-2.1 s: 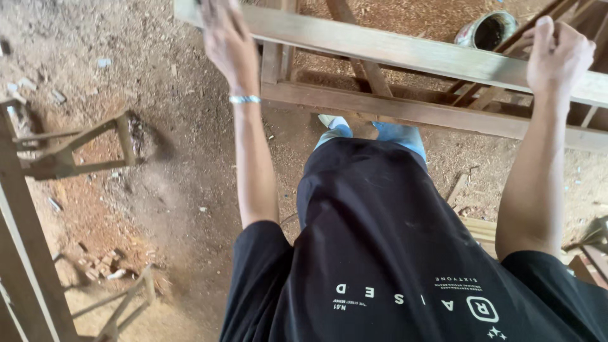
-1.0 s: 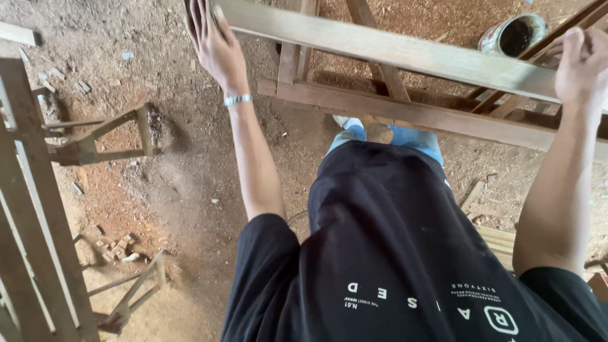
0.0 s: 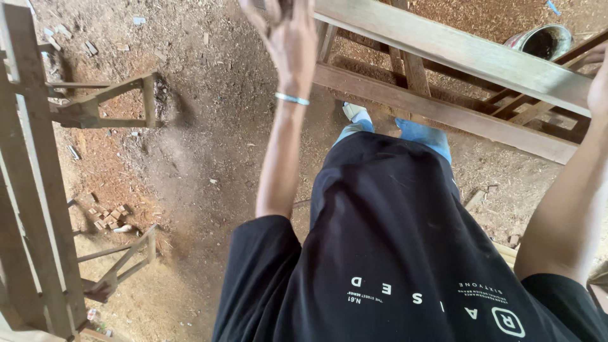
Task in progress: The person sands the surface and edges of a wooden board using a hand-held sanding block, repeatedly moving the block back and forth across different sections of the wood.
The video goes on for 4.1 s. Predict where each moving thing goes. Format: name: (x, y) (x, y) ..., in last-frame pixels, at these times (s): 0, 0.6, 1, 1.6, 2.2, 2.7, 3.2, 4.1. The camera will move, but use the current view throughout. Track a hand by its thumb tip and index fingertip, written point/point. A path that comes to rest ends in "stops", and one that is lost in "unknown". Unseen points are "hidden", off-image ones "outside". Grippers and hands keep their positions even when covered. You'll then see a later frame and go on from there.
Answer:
long pale wooden board: (499, 65) (501, 60) (498, 63) (494, 59) (502, 66) (511, 77) (509, 62) (527, 56)
dark sandpaper block: (280, 6) (342, 13) hidden hidden outside (377, 5) (491, 63) (480, 39)
left hand: (313, 4)/outside (351, 24)/outside unknown
right hand: outside/(584, 49) outside/(586, 48) outside/(581, 46) (603, 35)/(576, 45) outside/(589, 53) outside/(591, 63) (568, 33)/(560, 56) outside

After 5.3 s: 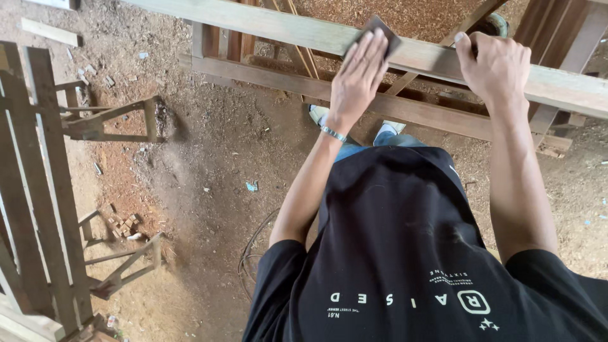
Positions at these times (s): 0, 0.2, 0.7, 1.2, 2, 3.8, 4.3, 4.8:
long pale wooden board: (394, 51) (398, 51) (416, 52) (427, 55) (420, 51) (389, 41) (399, 41) (390, 34)
dark sandpaper block: (375, 41) (318, 31) (387, 35) (406, 42) (451, 45) hidden hidden outside
left hand: (376, 58)/(376, 35) (327, 55)/(324, 34) (396, 57)/(394, 29) (405, 76)/(413, 39) (397, 61)/(410, 11) (407, 61)/(398, 23) (413, 60)/(408, 23) (417, 56)/(408, 16)
right hand: (464, 36)/(477, 66) (467, 38)/(479, 66) (476, 35)/(481, 55) unknown

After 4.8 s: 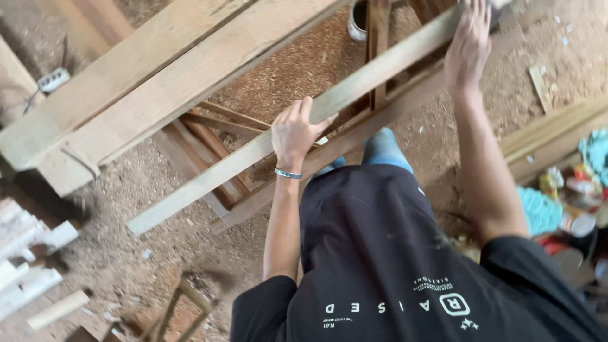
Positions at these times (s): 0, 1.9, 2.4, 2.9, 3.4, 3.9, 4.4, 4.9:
long pale wooden board: (309, 116) (344, 92) (344, 90) (325, 106) (305, 125) (288, 133) (296, 124) (347, 91)
dark sandpaper block: (483, 8) hidden outside outside outside outside outside (383, 15)
left hand: (338, 117)/(309, 100) (252, 102)/(259, 115) (253, 102)/(259, 113) (247, 106)/(254, 117) (240, 127)/(249, 146) (236, 127)/(248, 144) (293, 133)/(274, 124) (326, 108)/(302, 103)
right hand: (474, 20)/outside (516, 1)/outside outside outside outside outside (396, 9)/outside (392, 3)/(396, 31)

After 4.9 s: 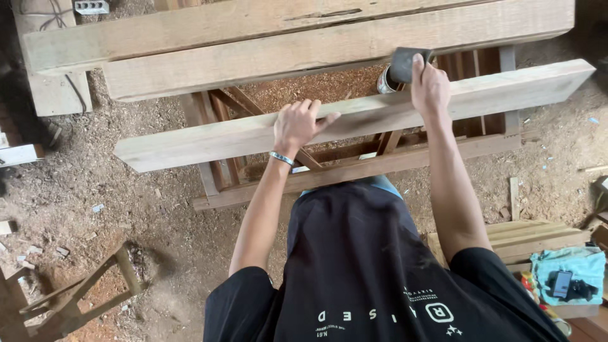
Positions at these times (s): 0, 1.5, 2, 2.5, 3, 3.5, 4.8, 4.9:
long pale wooden board: (356, 116) (371, 116) (360, 121) (315, 131) (317, 134) (354, 140) (352, 156) (357, 150)
dark sandpaper block: (409, 65) (397, 76) (382, 81) (360, 88) (360, 88) (381, 106) (391, 120) (393, 114)
left hand: (337, 118)/(315, 107) (339, 109)/(324, 110) (289, 160)/(274, 131) (197, 177)/(181, 159) (120, 164)/(96, 154) (132, 145)/(131, 149) (140, 162)/(140, 165) (146, 160)/(141, 162)
right hand: (420, 57)/(415, 83) (405, 70)/(410, 86) (391, 75)/(394, 90) (371, 83)/(375, 94) (367, 83)/(375, 95) (392, 101)/(394, 105) (405, 116)/(408, 120) unknown

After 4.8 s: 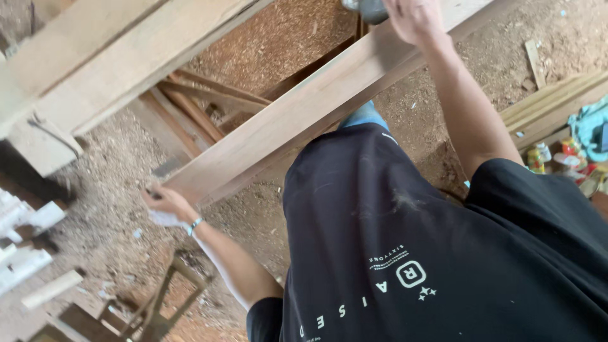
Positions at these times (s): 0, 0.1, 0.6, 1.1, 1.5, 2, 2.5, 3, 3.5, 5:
long pale wooden board: (347, 76) (343, 69) (342, 57) (262, 93) (268, 53) (306, 47) (218, 168) (234, 152) (217, 162) (224, 149)
dark sandpaper block: (374, 10) (374, 1) outside outside outside outside (283, 79) (228, 140) (232, 116) (168, 169)
left hand: (148, 183)/(150, 185) (151, 179)/(149, 183) (217, 124)/(213, 117) (235, 121)/(235, 120) (193, 166)/(200, 166) (230, 89)/(232, 96) (161, 208)/(148, 212) (172, 178)/(171, 167) (177, 176)/(178, 159) (221, 152)/(209, 146)

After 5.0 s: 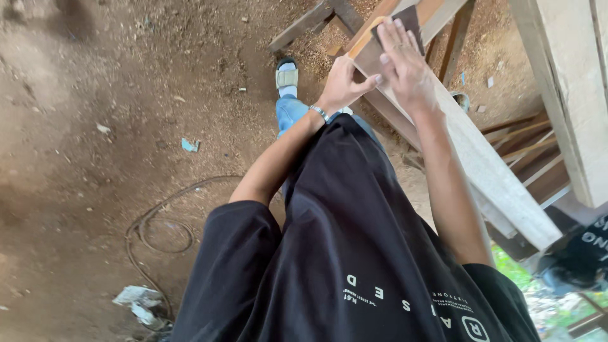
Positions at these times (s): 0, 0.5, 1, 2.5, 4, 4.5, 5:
long pale wooden board: (458, 138) (465, 157) (463, 143) (458, 134) (458, 130) stops
dark sandpaper block: (399, 33) (420, 50) (317, 2) (364, 11) (345, 32) (346, 34) (331, 44)
left hand: (379, 80)/(372, 53) (375, 48)/(374, 13) outside (349, 26)/(355, 20) (334, 39)/(345, 44) (339, 38)/(349, 40) (326, 48)/(337, 49)
right hand: (383, 54)/(383, 26) (467, 42)/(442, 37) (454, 68)/(443, 67) (452, 68)/(445, 87) (454, 68)/(450, 77) (455, 63)/(447, 69) (449, 62)/(441, 70)

